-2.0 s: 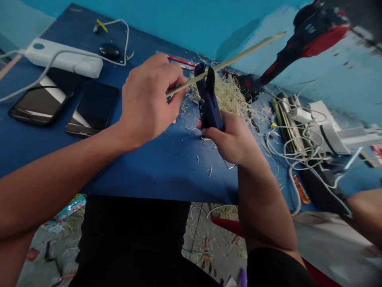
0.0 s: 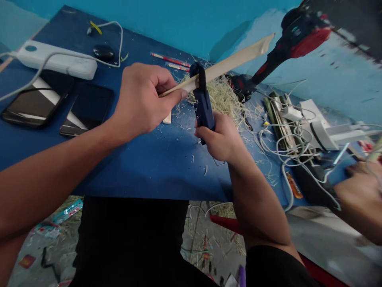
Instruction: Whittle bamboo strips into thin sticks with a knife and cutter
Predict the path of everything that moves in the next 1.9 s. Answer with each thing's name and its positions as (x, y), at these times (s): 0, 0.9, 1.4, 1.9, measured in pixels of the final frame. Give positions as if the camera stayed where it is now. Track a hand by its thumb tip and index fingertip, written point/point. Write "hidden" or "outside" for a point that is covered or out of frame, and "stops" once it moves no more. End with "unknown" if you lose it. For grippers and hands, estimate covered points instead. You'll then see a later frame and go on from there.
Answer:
long flat bamboo strip: (220, 69) (216, 52) (191, 44) (182, 66)
dark blue hand cutter: (203, 102) (197, 98) (189, 86) (183, 95)
left hand: (189, 85)/(168, 102) (182, 82)/(168, 99) (169, 74)/(159, 94) (169, 80)/(159, 98)
right hand: (196, 130)/(197, 128) (193, 109)/(194, 116) (176, 106)/(193, 109) (185, 113)/(191, 113)

